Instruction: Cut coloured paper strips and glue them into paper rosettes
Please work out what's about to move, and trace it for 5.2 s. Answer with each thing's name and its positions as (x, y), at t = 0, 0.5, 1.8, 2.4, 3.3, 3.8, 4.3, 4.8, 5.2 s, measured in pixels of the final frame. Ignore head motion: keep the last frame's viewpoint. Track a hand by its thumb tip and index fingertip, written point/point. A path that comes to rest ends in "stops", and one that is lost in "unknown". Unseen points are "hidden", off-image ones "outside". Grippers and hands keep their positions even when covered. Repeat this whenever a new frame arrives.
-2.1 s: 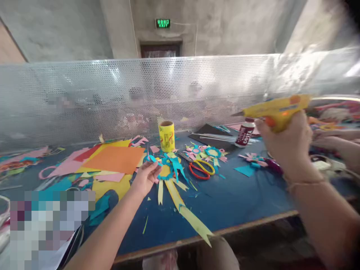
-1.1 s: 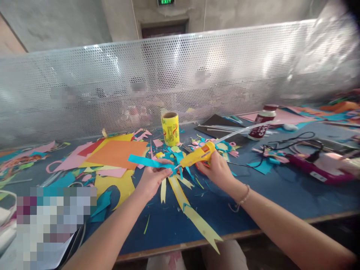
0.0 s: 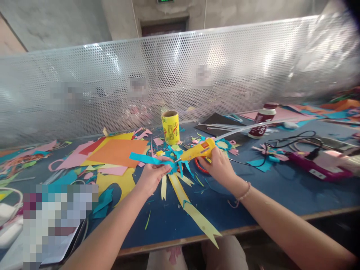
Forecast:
yellow hot glue gun: (201, 150) (223, 146) (223, 151) stops
blue paper strip: (151, 160) (149, 160) (164, 159) (164, 159) (161, 157) (162, 158) (162, 159) (161, 157) (163, 160)
right hand: (198, 157)/(203, 151) (223, 149)/(226, 152) (177, 157)/(167, 159) (179, 164)/(167, 162) (176, 167)/(166, 161) (172, 167)/(176, 164) (177, 164)/(173, 166) (175, 163)/(172, 167) (173, 156)/(174, 164)

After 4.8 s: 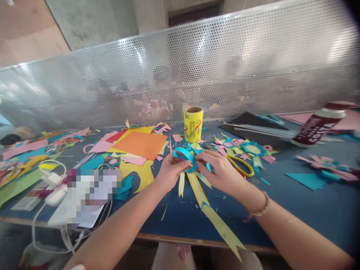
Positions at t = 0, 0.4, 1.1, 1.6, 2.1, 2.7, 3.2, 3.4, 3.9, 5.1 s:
blue paper strip: (184, 154) (183, 157) (183, 159) (183, 161) (186, 164) (190, 162) (192, 165) (192, 165) (191, 163) (193, 160)
left hand: (193, 161)/(188, 158) (195, 163)/(189, 158) (194, 166)/(187, 156) (192, 165)/(187, 159) (198, 169)/(191, 164) (192, 166)/(191, 168) (196, 168)/(195, 171) (196, 168)/(195, 171) (194, 166)/(193, 169) (194, 165)/(192, 168)
right hand: (199, 162)/(195, 166) (197, 153)/(197, 162) (196, 160)/(198, 161) (199, 162)/(199, 160) (200, 163)/(202, 160) (204, 165)/(206, 163) (204, 165)/(206, 163) (204, 164)/(206, 163) (203, 161)/(206, 159) (203, 158)/(205, 157)

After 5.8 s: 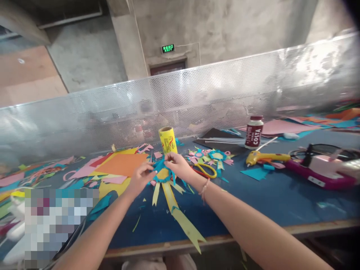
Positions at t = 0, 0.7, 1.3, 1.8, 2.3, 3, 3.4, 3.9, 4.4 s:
yellow hot glue gun: (264, 157) (264, 157) (256, 157) (256, 123) (191, 152) (187, 161) (186, 161) (192, 154) (198, 165)
left hand: (157, 171)/(153, 172) (149, 164)/(147, 167) (148, 164)/(147, 167) (150, 164)/(150, 166) (161, 170)/(160, 174) (162, 170)/(158, 175) (162, 170)/(159, 174) (158, 166)/(156, 169) (154, 163)/(151, 167)

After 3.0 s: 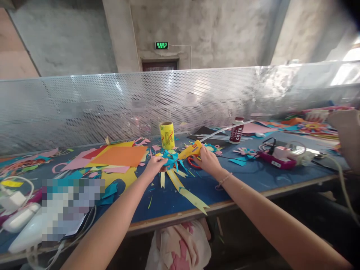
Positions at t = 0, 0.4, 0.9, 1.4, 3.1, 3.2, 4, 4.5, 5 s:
yellow hot glue gun: (191, 151) (191, 150) (196, 145) (201, 154) (213, 158) stops
blue paper strip: (176, 160) (176, 160) (176, 160) (176, 160) (173, 146) (174, 144) (178, 143) (186, 142) (188, 142)
left hand: (169, 159)/(166, 163) (169, 159)/(166, 163) (165, 155)/(164, 158) (162, 152)/(159, 156) (162, 164)/(156, 151) unknown
right hand: (194, 155)/(195, 150) (194, 155)/(196, 152) (194, 152)/(202, 149) (199, 152)/(202, 151) (174, 145)/(177, 145) (174, 144)/(177, 144) (178, 142)/(181, 142) (185, 140)/(185, 140) (187, 141)/(187, 142)

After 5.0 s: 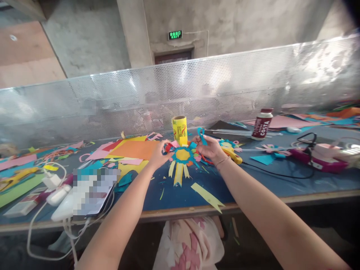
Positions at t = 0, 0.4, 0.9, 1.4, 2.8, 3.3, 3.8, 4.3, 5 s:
blue paper strip: (202, 137) (203, 133) (206, 126) (204, 127) (199, 130) (186, 143) (185, 144) (186, 137) (184, 138)
multicoloured paper rosette with yellow tails: (182, 154) (185, 155) (182, 152) (182, 152) (179, 143) (174, 142) (175, 145) (176, 144) (182, 154)
left hand: (173, 153)/(172, 145) (179, 157)/(175, 143) (175, 152)/(167, 138) (173, 151)/(166, 138) (170, 149)/(173, 147) (167, 147)/(170, 147) (166, 147)/(170, 146) (172, 148)/(172, 143) (177, 150)/(174, 145)
right hand: (201, 136)/(202, 137) (203, 133)/(203, 134) (207, 128)/(209, 128) (205, 128)/(207, 128) (197, 131)/(198, 128) (191, 144)/(184, 143) (189, 147)/(183, 144) (185, 140)/(185, 143) (185, 141)/(186, 143)

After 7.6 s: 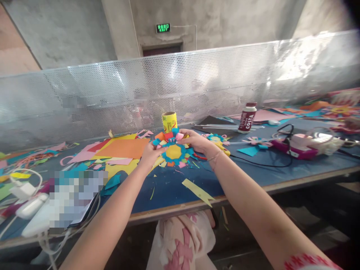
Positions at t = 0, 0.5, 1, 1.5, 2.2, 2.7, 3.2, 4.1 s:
blue paper strip: (175, 133) (177, 133) (177, 134) (175, 132) (168, 135) stops
multicoloured paper rosette with yellow tails: (173, 151) (172, 149) (173, 150) (171, 149) (156, 135) stops
left hand: (170, 148)/(165, 146) (168, 146)/(165, 143) (169, 147)/(165, 146) (168, 146)/(164, 144) (154, 142)/(158, 143) (157, 144)/(161, 146) stops
right hand: (175, 143)/(171, 135) (180, 130)/(177, 130) (178, 134)/(176, 131) (181, 130)/(176, 129) (175, 133)/(175, 135) (170, 140)/(166, 133) (168, 141)/(162, 136) (171, 139)/(165, 132)

